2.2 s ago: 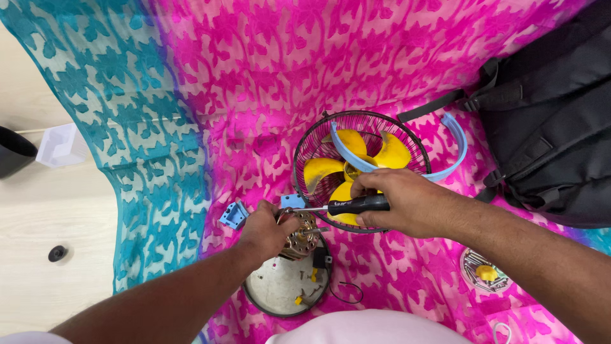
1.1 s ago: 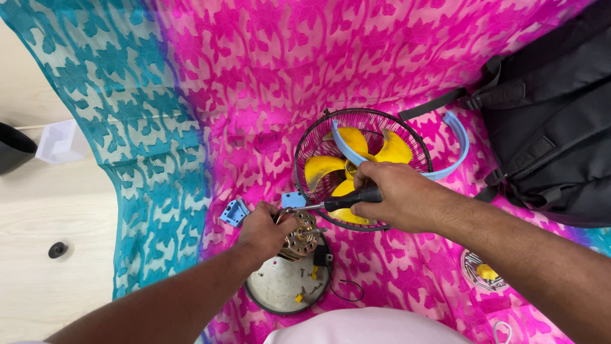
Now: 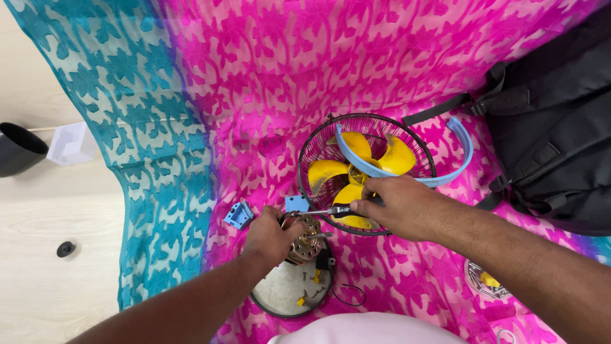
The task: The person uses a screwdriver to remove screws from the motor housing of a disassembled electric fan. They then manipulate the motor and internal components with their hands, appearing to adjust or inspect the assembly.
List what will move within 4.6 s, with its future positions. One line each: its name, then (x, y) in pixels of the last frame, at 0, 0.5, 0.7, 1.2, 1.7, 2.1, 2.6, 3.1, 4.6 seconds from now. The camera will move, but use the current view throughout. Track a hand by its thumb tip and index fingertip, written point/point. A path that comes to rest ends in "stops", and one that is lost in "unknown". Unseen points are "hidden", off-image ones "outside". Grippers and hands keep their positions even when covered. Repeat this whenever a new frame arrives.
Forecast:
right hand: (359, 212)/(374, 208) (350, 229)/(362, 195) (357, 221)/(372, 204) (363, 229)/(369, 202) (363, 228)/(371, 204) (356, 219)/(369, 203) (362, 232)/(365, 203) (357, 224)/(371, 215) (360, 228)/(357, 194)

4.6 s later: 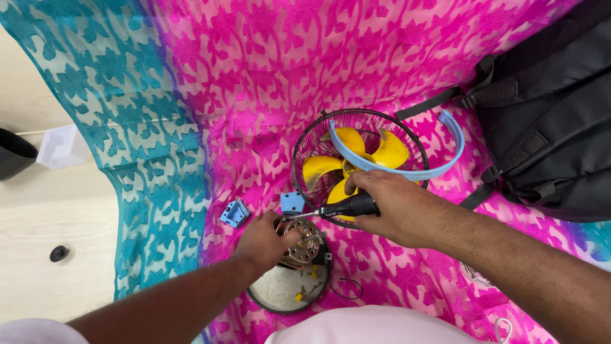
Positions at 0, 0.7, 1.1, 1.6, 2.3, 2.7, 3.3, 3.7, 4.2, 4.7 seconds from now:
black-handled screwdriver: (332, 210) (327, 209) (323, 210) (322, 208) (321, 203) (317, 203) (314, 198) stops
right hand: (352, 223)/(349, 190) (341, 219)/(333, 181) (342, 219)/(324, 182) (348, 212)/(347, 192) (339, 205)/(326, 189) (348, 179)/(313, 171) (346, 168)/(317, 177) (347, 164)/(319, 180) (351, 169)/(318, 179) (355, 166)/(327, 173)

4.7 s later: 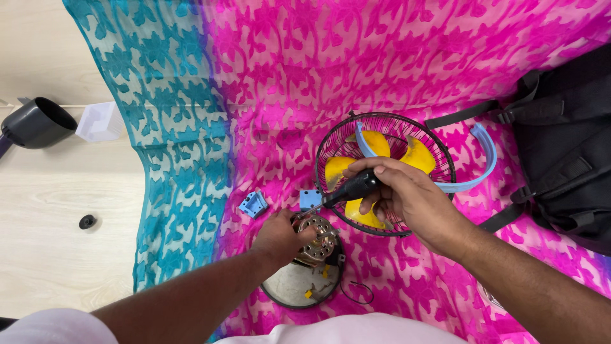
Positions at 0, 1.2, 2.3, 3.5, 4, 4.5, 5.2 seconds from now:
right hand: (383, 170)/(353, 174) (361, 204)/(353, 173) (341, 207)/(341, 172) (354, 203)/(357, 183) (344, 197)/(345, 179) (357, 199)/(367, 190) (353, 193)/(362, 181)

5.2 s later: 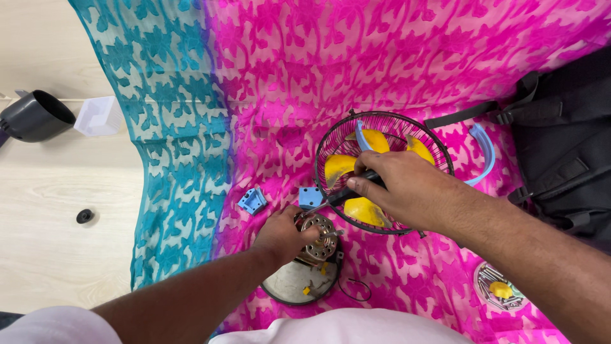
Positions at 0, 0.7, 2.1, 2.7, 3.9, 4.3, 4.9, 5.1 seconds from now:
right hand: (359, 189)/(367, 177) (368, 182)/(375, 173) (368, 165)/(350, 169) (382, 163)/(355, 162) (375, 166)/(360, 172) (377, 166)/(356, 166) (388, 165)/(353, 156) (368, 165)/(349, 163)

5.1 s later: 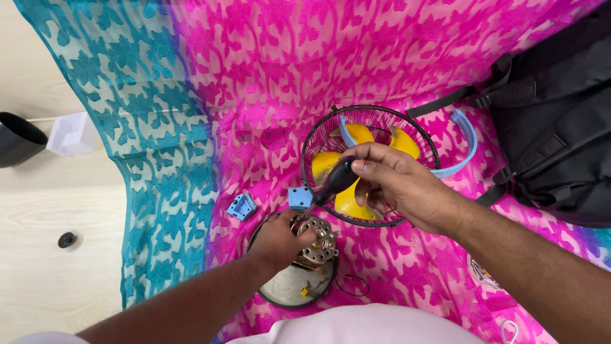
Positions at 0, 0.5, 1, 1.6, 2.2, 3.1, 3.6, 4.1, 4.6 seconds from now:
right hand: (357, 162)/(338, 162) (372, 152)/(338, 158) (364, 165)/(337, 162) (370, 164)/(338, 162) (369, 159)/(337, 161) (364, 165)/(339, 163) (373, 163)/(339, 163) (376, 161)/(339, 165) (364, 167)/(341, 168)

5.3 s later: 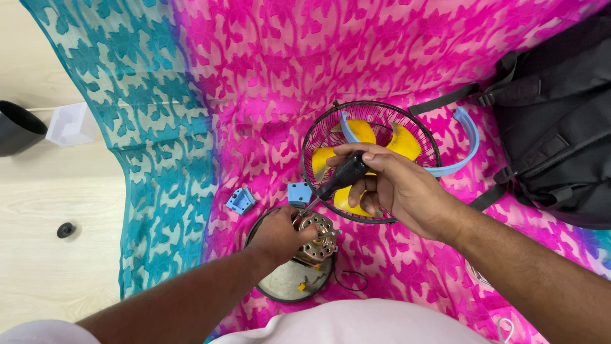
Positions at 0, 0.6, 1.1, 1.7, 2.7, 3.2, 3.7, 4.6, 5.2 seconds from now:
black-handled screwdriver: (330, 186) (333, 189) (331, 188) (328, 188) (332, 192) (336, 192) (336, 191) (335, 195) (314, 195)
metal fan motor: (314, 238) (314, 238) (314, 238) (314, 237) (312, 236) (310, 233) (314, 232) (313, 241) (301, 243)
right hand: (373, 157)/(342, 156) (375, 156)/(339, 161) (366, 162)/(340, 154) (352, 170)/(341, 160) (348, 204)/(340, 184) (353, 203)/(343, 183) (354, 198)/(345, 177) (349, 194)/(355, 179) (331, 203)/(332, 179)

